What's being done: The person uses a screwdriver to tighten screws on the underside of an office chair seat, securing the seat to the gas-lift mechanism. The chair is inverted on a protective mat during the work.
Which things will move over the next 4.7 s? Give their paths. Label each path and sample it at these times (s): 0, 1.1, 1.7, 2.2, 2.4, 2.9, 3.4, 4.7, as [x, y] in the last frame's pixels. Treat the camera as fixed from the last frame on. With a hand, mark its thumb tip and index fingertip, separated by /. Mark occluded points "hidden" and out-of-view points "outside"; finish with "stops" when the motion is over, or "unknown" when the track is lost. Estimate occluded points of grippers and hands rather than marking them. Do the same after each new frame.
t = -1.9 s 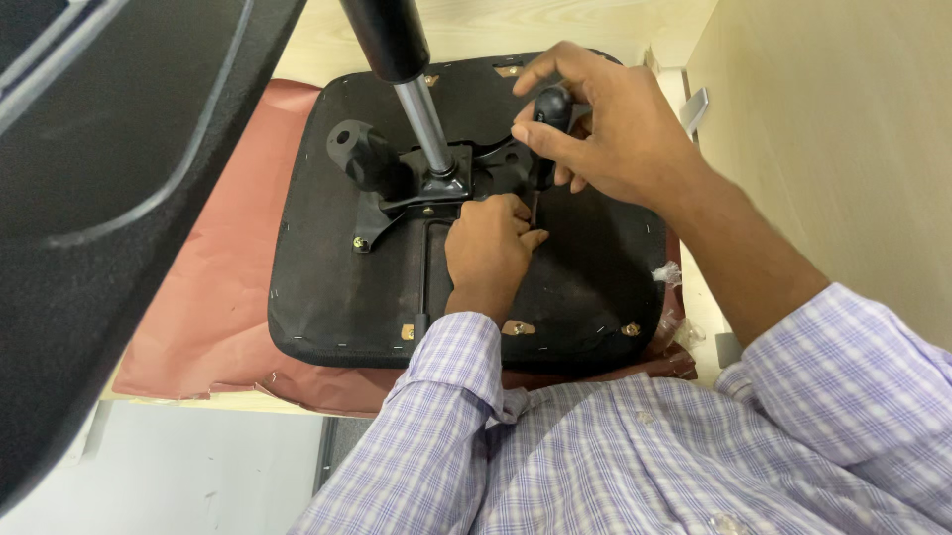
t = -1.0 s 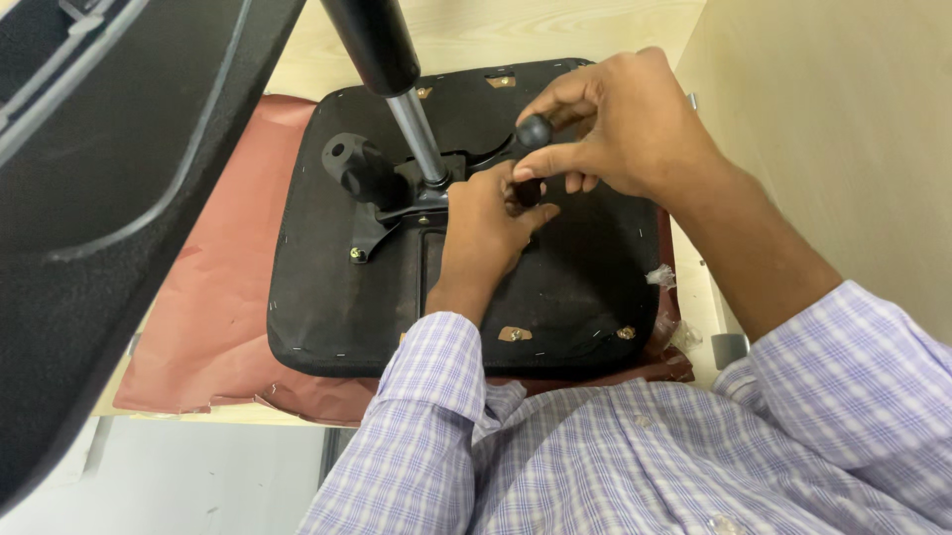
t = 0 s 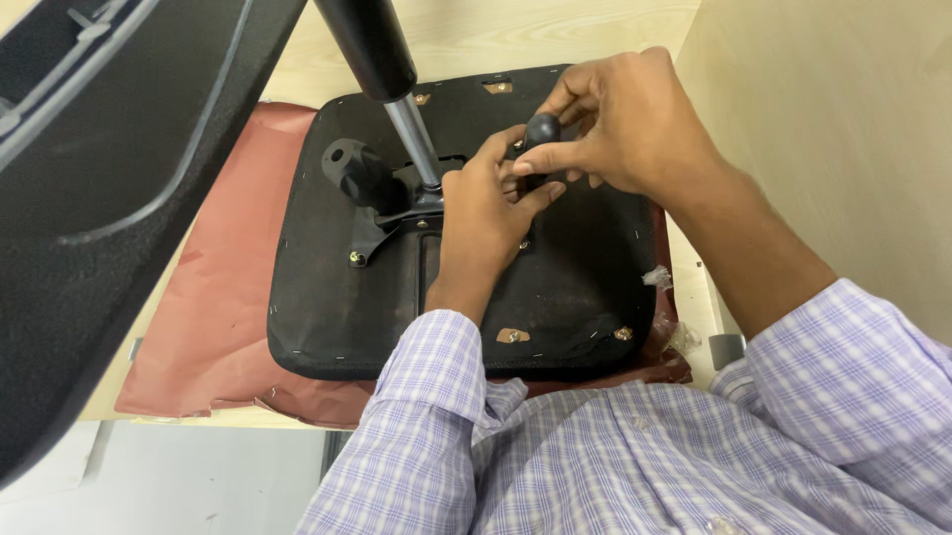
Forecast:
left hand: [561, 186]/[529, 127] [546, 188]/[506, 122] [544, 191]/[525, 143] [547, 178]/[525, 133] [540, 187]/[516, 135] [542, 180]/[487, 123] [530, 191]/[490, 134] [510, 200]/[470, 121]
right hand: [525, 161]/[548, 131] [538, 148]/[513, 117] [535, 150]/[511, 130] [508, 157]/[495, 136] [520, 152]/[494, 133] [513, 162]/[505, 130] [506, 161]/[511, 140] [505, 76]/[524, 147]

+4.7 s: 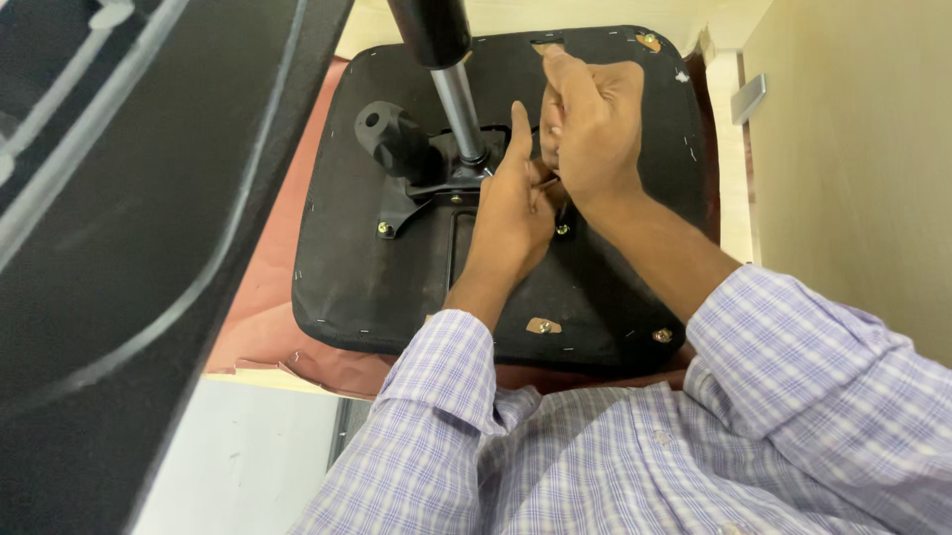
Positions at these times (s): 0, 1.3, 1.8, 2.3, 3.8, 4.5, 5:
black-handled screwdriver: [564, 163] [595, 149] [578, 152] [587, 156] [585, 157] [584, 160] [587, 172]
left hand: [546, 187]/[512, 97] [586, 194]/[564, 117] [577, 179]/[576, 133] [580, 189]/[577, 157] [583, 183]/[580, 154] [585, 188]/[577, 168] [581, 194]/[568, 132]
right hand: [560, 53]/[572, 134] [583, 65]/[635, 118] [557, 68]/[605, 117] [575, 90]/[611, 130] [564, 92]/[611, 126] [563, 100]/[609, 134] [584, 81]/[612, 146]

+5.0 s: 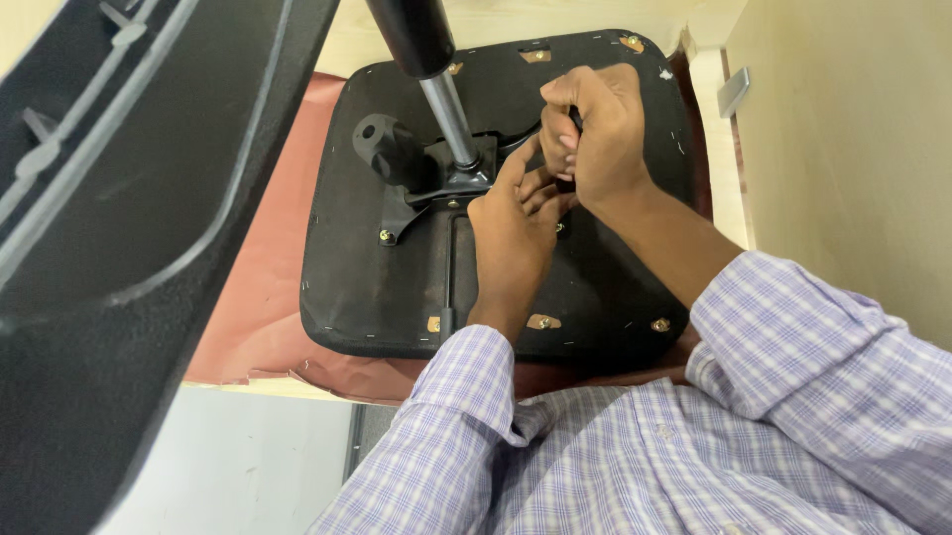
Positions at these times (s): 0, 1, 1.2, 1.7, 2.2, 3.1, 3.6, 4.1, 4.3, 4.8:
black-handled screwdriver: [568, 169] [539, 178] [537, 171] [529, 172] [528, 179] [540, 162] [545, 162] [537, 164] [534, 167] [565, 160]
left hand: [566, 192]/[549, 133] [558, 192]/[514, 145] [547, 199]/[514, 145] [537, 188]/[523, 159] [534, 193]/[514, 148] [538, 187]/[521, 138] [537, 184]/[505, 118] [502, 147]/[546, 159] [497, 150]/[540, 144] [534, 181]/[524, 113]
right hand: [558, 84]/[589, 143] [506, 112]/[544, 160] [514, 96]/[530, 159] [477, 112]/[508, 160] [475, 114]/[523, 155] [491, 100]/[527, 148] [525, 69]/[552, 131] [539, 62]/[530, 141] [547, 60]/[530, 140] [596, 38]/[567, 121]

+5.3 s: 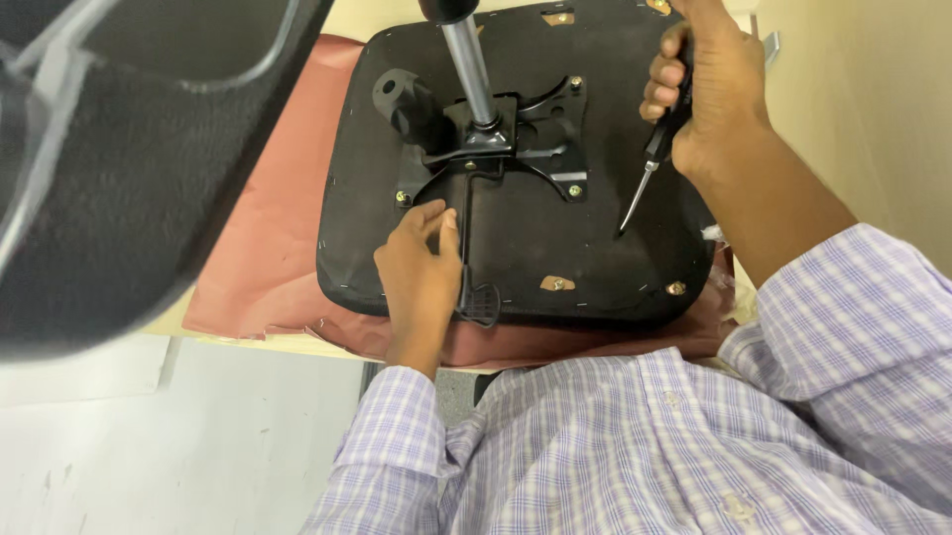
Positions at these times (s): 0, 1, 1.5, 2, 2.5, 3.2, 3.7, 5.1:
black-handled screwdriver: [663, 137] [534, 199] [426, 179] [361, 159] [343, 157] [329, 155] [324, 152] [312, 135]
black office chair: [509, 165] [447, 175] [422, 176] [371, 178] [347, 163] [312, 153] stops
left hand: [451, 209]/[441, 196] [472, 237]/[467, 205] [449, 227]/[452, 222] [381, 228]/[375, 194] [380, 218]/[380, 186] [382, 217]/[383, 175] [383, 207]/[379, 171] [372, 208]/[369, 164]
right hand: outside/[684, 55] [552, 79]/[561, 132] [445, 83]/[455, 129] [379, 69]/[381, 124] [353, 80]/[368, 137] [342, 85]/[351, 132] [322, 84]/[335, 133] [310, 119]/[303, 73]

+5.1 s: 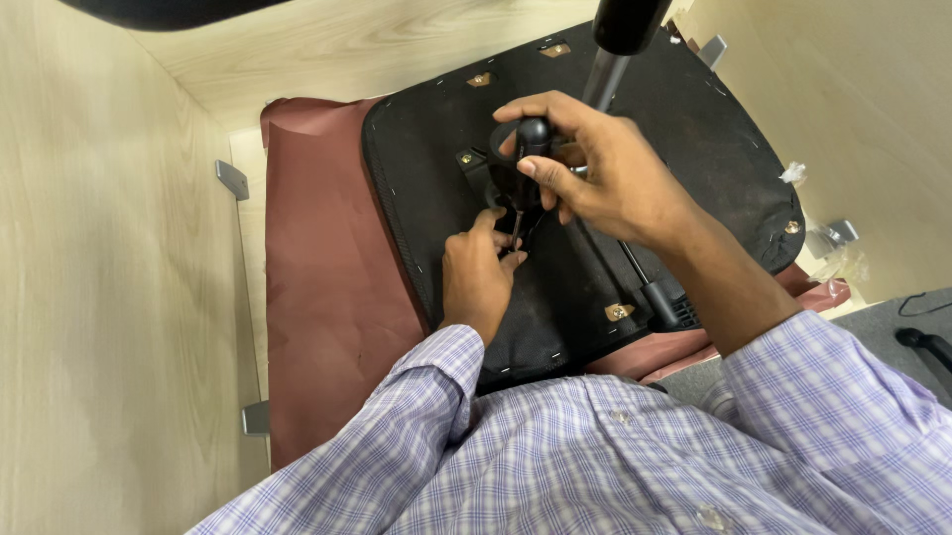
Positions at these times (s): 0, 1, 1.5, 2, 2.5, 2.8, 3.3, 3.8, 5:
black-handled screwdriver: [527, 186] [524, 197] [518, 196] [538, 187] [541, 193] stops
left hand: [521, 253]/[503, 208] [520, 265]/[504, 219] [514, 258]/[501, 214] [523, 258]/[501, 221] [523, 258]/[500, 217] [525, 239]/[519, 231] [529, 230]/[523, 220] [532, 223]/[528, 213] [534, 229]/[536, 220]
right hand: [527, 168]/[507, 121] [508, 176]/[545, 148] [519, 181]/[496, 136] [518, 154]/[533, 119] [521, 157]/[578, 153] [516, 162]/[535, 141] [526, 167]/[569, 155] [520, 149]/[580, 133] [524, 173]/[554, 155]

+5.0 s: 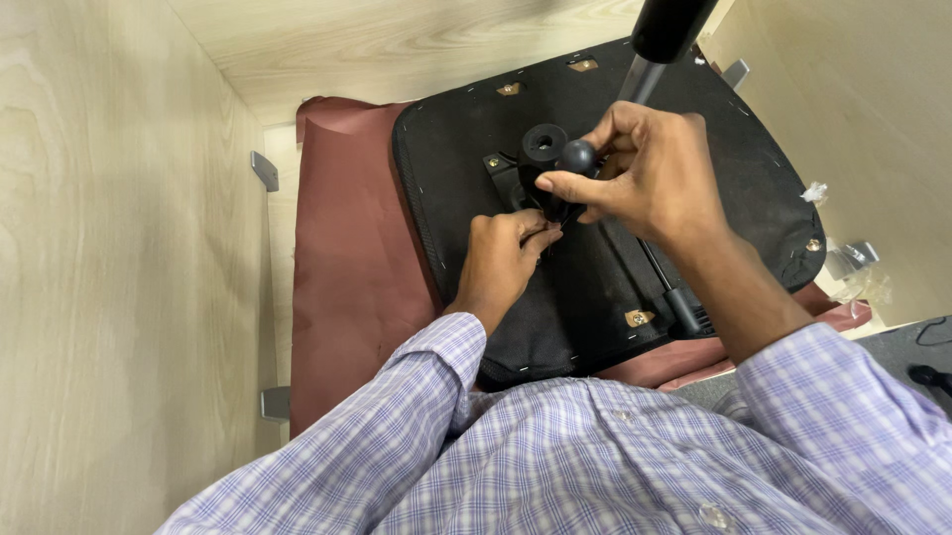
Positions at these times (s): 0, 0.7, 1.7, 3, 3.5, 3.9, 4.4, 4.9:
black-handled screwdriver: [562, 199] [559, 204] [573, 196] [584, 200] [589, 204] [573, 194] [562, 194] [579, 196]
right hand: [555, 173]/[585, 158] [558, 186]/[596, 166] [580, 170]/[581, 141] [577, 157]/[595, 163] [588, 169]/[619, 180] [582, 164]/[603, 131] [570, 177]/[557, 147] [576, 170]/[569, 148]

